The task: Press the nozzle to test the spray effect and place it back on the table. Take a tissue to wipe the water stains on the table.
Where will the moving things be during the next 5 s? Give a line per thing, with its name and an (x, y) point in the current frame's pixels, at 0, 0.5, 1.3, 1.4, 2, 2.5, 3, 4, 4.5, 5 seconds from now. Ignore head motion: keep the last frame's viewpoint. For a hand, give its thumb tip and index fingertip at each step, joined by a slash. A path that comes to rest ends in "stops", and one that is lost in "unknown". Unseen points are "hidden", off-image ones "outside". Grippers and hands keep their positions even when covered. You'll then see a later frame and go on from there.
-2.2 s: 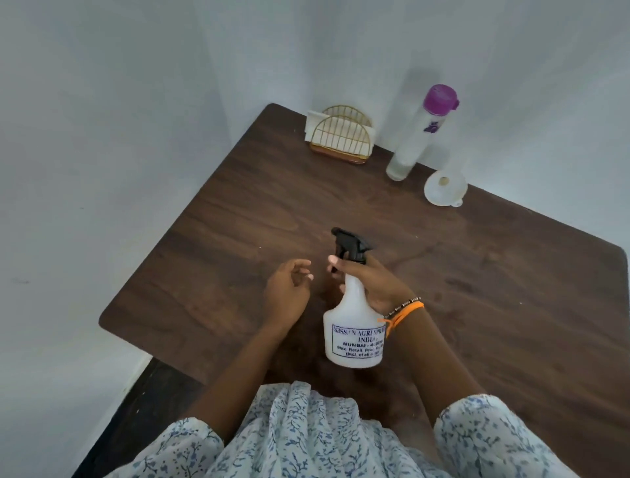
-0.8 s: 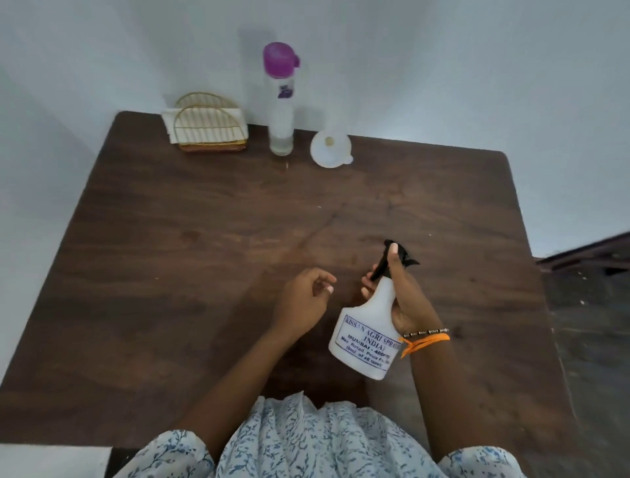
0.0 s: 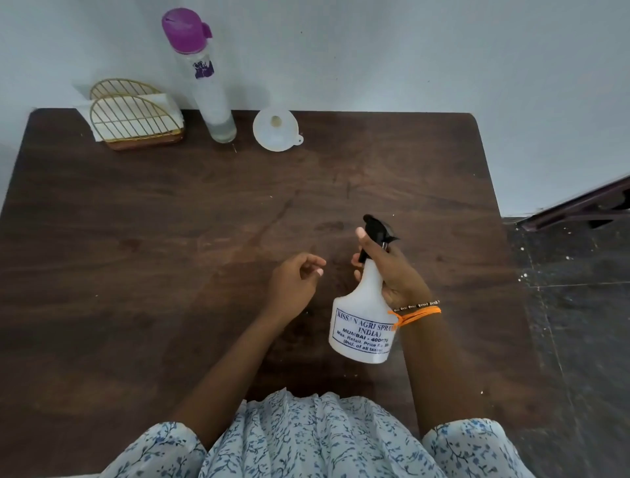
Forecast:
white spray bottle with black trigger: (367, 301) (380, 283) (352, 142) (350, 137) (346, 121) stops
white paper tissue: (133, 117) (133, 117) (133, 117) (133, 117) (133, 117) (133, 117) (133, 117) (133, 117) (104, 122) (109, 114)
left hand: (318, 269)/(325, 264) (320, 266)/(326, 262) (318, 214)/(327, 212) (315, 211)/(325, 208) (321, 207)/(329, 204) (311, 201)/(320, 196) (263, 215)/(266, 201) (94, 184)/(96, 172) (76, 164)/(76, 152) (76, 154)/(76, 142)
right hand: (355, 232)/(355, 245) (369, 213)/(367, 224) (333, 110)/(354, 102) (335, 110)/(357, 95) (337, 99)/(362, 84) (335, 99)/(367, 77) (285, 183)/(292, 175) (94, 108)/(97, 113) (86, 103)/(87, 93) (89, 78)/(89, 81)

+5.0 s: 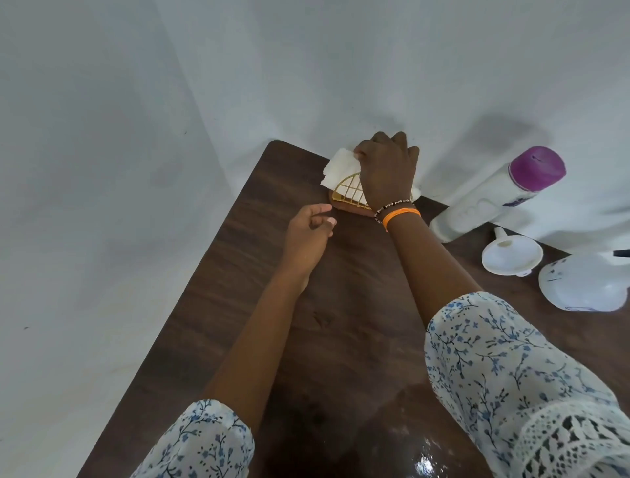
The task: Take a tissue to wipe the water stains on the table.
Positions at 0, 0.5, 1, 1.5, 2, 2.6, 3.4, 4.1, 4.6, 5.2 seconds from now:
white paper tissue: (348, 174) (350, 173) (353, 177) (356, 180) (361, 182) (374, 165) (372, 225) (344, 354) (338, 286) (340, 282)
left hand: (331, 218)/(331, 203) (337, 217)/(337, 202) (326, 186)/(321, 171) (333, 171)/(326, 166) (342, 163)/(340, 158) (340, 171)/(343, 180) (336, 190)/(326, 186) (345, 361)/(338, 349) (296, 367)/(294, 357) (285, 365)/(278, 350)
right hand: (372, 150)/(360, 148) (369, 148)/(361, 150) (364, 157)/(356, 152) (365, 159)/(359, 155) (366, 161)/(359, 158) (402, 141)/(400, 137) (414, 204)/(421, 182) (372, 369)/(363, 354) (345, 328)/(334, 300) (335, 314)/(331, 302)

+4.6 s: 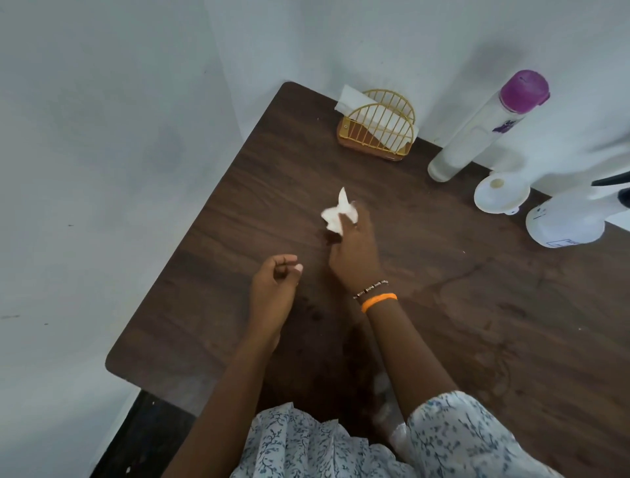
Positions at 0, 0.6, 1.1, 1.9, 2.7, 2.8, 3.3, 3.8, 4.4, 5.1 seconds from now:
white paper tissue: (340, 214) (340, 214) (363, 222) (364, 255) (302, 263) (324, 270) (497, 294) (548, 319) (530, 286) (527, 325)
left hand: (298, 263)/(297, 255) (289, 263)/(283, 252) (290, 258)/(290, 247) (284, 268)/(286, 259) (289, 270)/(293, 262) (297, 273)/(301, 264) (422, 322)/(435, 322) (473, 336)/(485, 336) (463, 316)/(479, 314) (463, 328)/(482, 325)
right hand: (343, 237)/(335, 215) (335, 231)/(332, 224) (356, 237)/(356, 230) (358, 276)/(349, 258) (303, 290)/(294, 284) (331, 290)/(320, 284) (488, 313)/(481, 290) (533, 328)/(529, 314) (521, 287)/(516, 280) (520, 333)/(514, 315)

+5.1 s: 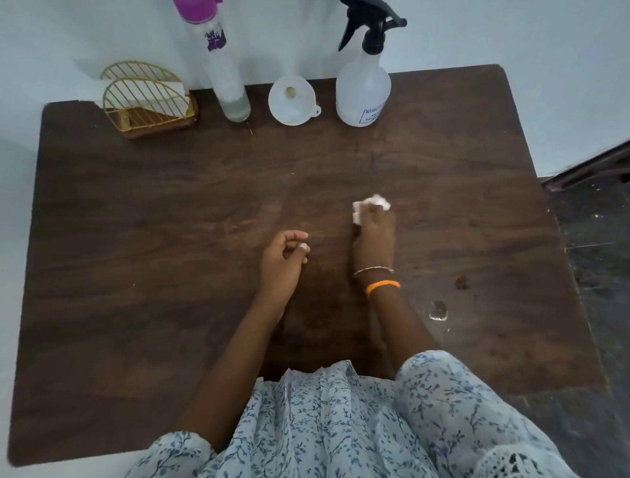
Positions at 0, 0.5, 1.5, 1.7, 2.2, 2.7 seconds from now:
white paper tissue: (369, 208) (420, 226) (428, 316) (447, 320) (569, 280) (605, 245)
left hand: (302, 246)/(307, 235) (315, 270)/(321, 262) (434, 347)/(434, 309) (442, 330)/(451, 309) (560, 278)/(566, 275) (600, 242)/(592, 241)
right hand: (365, 219)/(358, 205) (419, 247)/(408, 223) (423, 319)/(431, 308) (445, 328)/(452, 310) (560, 289)/(574, 269) (603, 249)/(603, 244)

